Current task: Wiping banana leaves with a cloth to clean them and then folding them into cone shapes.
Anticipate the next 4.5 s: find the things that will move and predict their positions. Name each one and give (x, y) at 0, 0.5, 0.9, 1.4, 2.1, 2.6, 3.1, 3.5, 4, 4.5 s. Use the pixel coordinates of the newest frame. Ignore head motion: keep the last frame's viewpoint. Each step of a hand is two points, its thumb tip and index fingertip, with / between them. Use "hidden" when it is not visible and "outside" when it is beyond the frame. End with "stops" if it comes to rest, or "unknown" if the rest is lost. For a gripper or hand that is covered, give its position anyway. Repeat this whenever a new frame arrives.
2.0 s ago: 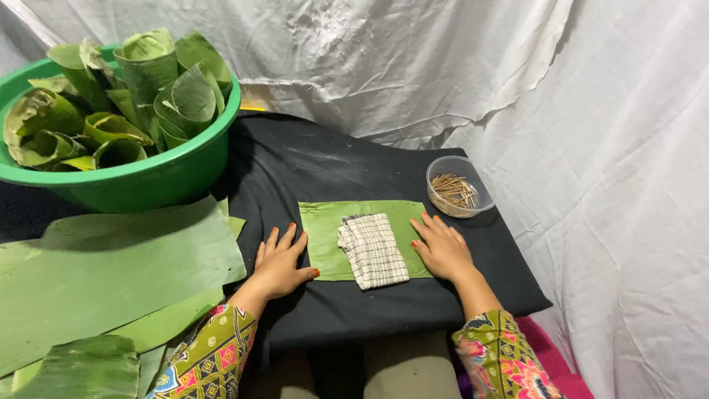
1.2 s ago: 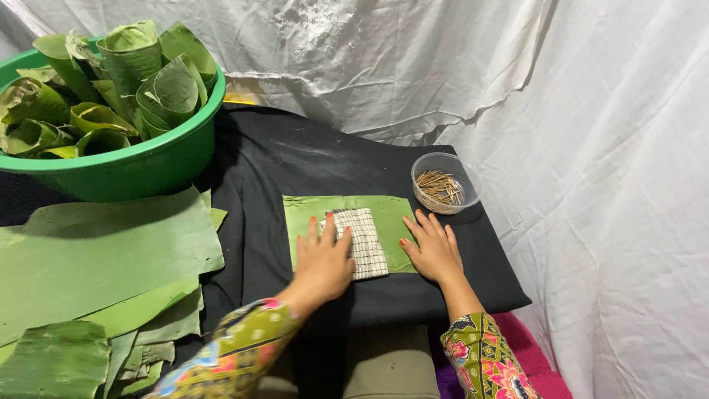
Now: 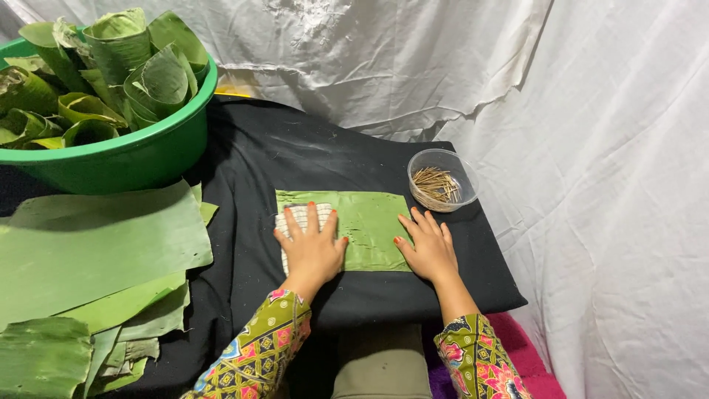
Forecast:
white checkered cloth: (307, 233) (359, 238) (314, 227) (329, 227) (319, 218) (299, 217) (361, 231) (332, 229) (313, 229) (355, 238)
left hand: (345, 238)/(332, 215) (390, 247)/(384, 222) (343, 231)/(338, 210) (364, 233)/(354, 208) (346, 220)/(342, 200) (329, 218)/(322, 199) (390, 242)/(386, 217) (361, 238)/(356, 214) (346, 234)/(336, 211) (386, 245)/(379, 221)

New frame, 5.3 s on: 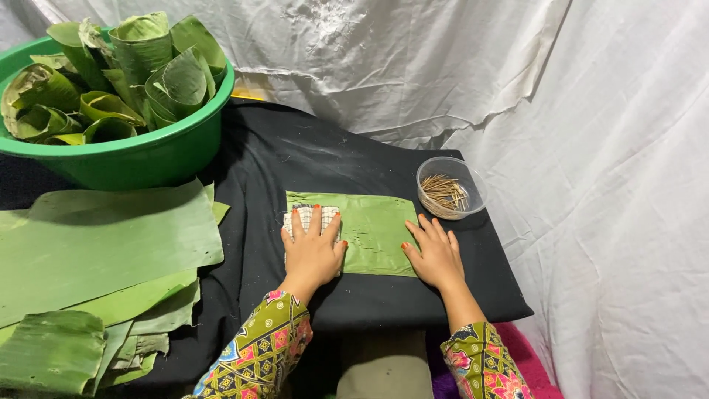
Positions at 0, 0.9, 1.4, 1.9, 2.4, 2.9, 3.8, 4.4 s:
white checkered cloth: (312, 235) (339, 226) (302, 223) (241, 218) (244, 223) stops
left hand: (342, 243)/(336, 219) (369, 233)/(363, 211) (317, 223)/(328, 204) (267, 222)/(270, 199) (303, 272)/(303, 248) (295, 254)/(297, 250) (293, 234)/(291, 232) (287, 213)/(288, 211)
right hand: (405, 243)/(408, 224) (404, 243)/(408, 223) (404, 242)/(408, 224) (402, 243)/(406, 224) (402, 243)/(407, 224) (407, 242)/(407, 226) (428, 258)/(420, 249) (451, 232)/(451, 229)

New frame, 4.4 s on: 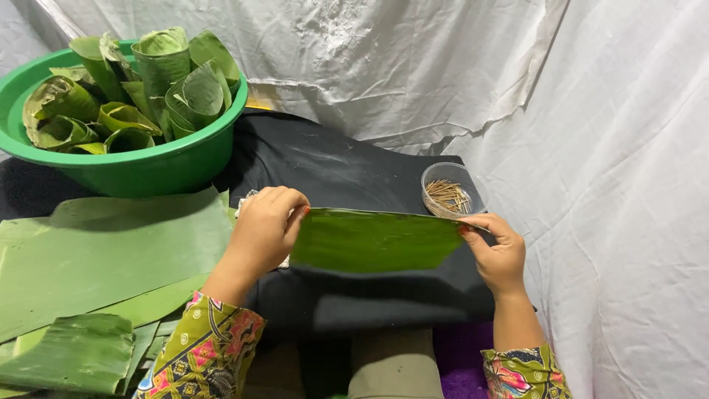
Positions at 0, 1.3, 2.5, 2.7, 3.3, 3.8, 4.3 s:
white checkered cloth: (261, 229) (261, 229) (345, 220) (356, 220) (360, 220) (314, 212) (359, 221)
rectangular cut banana leaf: (376, 238) (357, 222) (351, 221) stops
left hand: (306, 210)/(306, 209) (308, 200)/(311, 191) (348, 227)/(337, 195) (363, 245)/(357, 216) (384, 231)/(378, 209) (337, 219)/(330, 200) (387, 230)/(375, 208)
right hand: (458, 226)/(458, 223) (412, 204)/(418, 183) (397, 231)/(399, 216) stops

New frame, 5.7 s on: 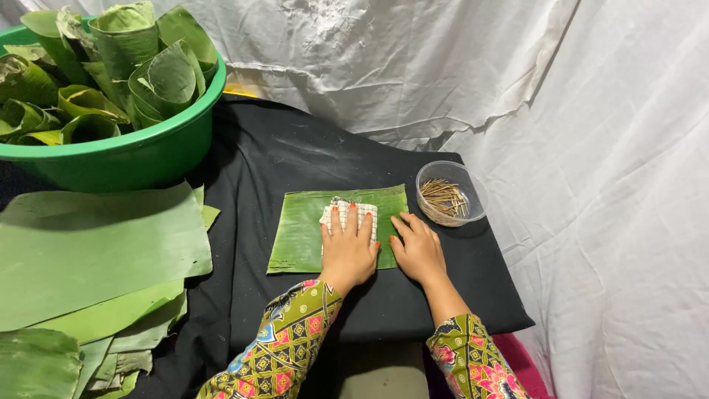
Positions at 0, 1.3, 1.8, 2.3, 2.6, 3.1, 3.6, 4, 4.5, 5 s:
white checkered cloth: (349, 232) (344, 221) (293, 217) (344, 226) (338, 223) (296, 213) (343, 229) (310, 227) (297, 223) (315, 240)
left hand: (374, 243)/(367, 217) (369, 231)/(362, 208) (320, 224)/(310, 200) (370, 234)/(362, 210) (362, 230)/(356, 208) (324, 221)/(313, 197) (374, 243)/(361, 215) (343, 241)/(329, 213) (311, 227)/(310, 213) (331, 245)/(324, 218)

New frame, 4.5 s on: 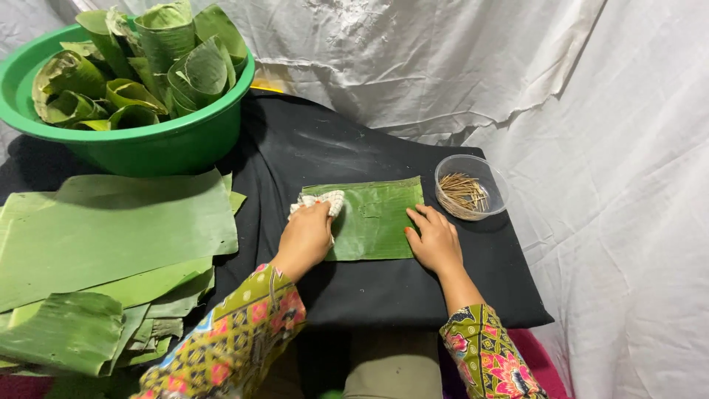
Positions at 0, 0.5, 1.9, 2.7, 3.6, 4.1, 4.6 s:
white checkered cloth: (317, 215) (334, 231) (398, 230) (342, 218) (337, 210) (391, 201) (373, 202)
left hand: (330, 218)/(330, 206) (349, 236)/(343, 210) (300, 244)/(299, 217) stops
right hand: (409, 231)/(409, 213) (410, 233)/(409, 213) (384, 237)/(396, 211) (325, 227)/(330, 201) (318, 218)/(322, 193) (374, 207)/(380, 184) (356, 209)/(363, 187)

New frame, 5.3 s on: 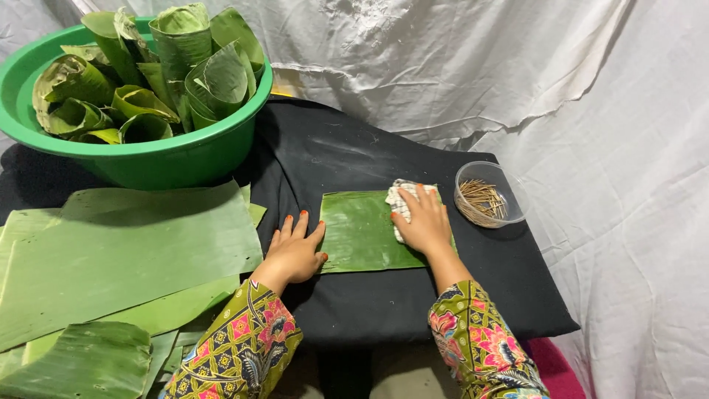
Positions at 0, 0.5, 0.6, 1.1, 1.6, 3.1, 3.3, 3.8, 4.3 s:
white checkered cloth: (412, 208) (374, 220) (359, 224) (403, 225) (407, 226) (462, 259) (496, 275) (508, 281) (520, 293)
left hand: (323, 253)/(320, 225) (324, 253)/(321, 225) (323, 253)/(320, 226) (322, 253)/(320, 225) (322, 254)/(320, 226) (326, 262)/(325, 231) (326, 283)/(332, 242) (317, 281)/(327, 262) (321, 256)/(328, 257)
right hand: (395, 215)/(400, 191) (355, 229)/(359, 203) (339, 234)/(343, 207) (387, 233)/(391, 205) (389, 230)/(396, 206) (460, 270)/(453, 243) (491, 286)/(488, 258) (490, 288)/(496, 260) (432, 280)/(429, 254)

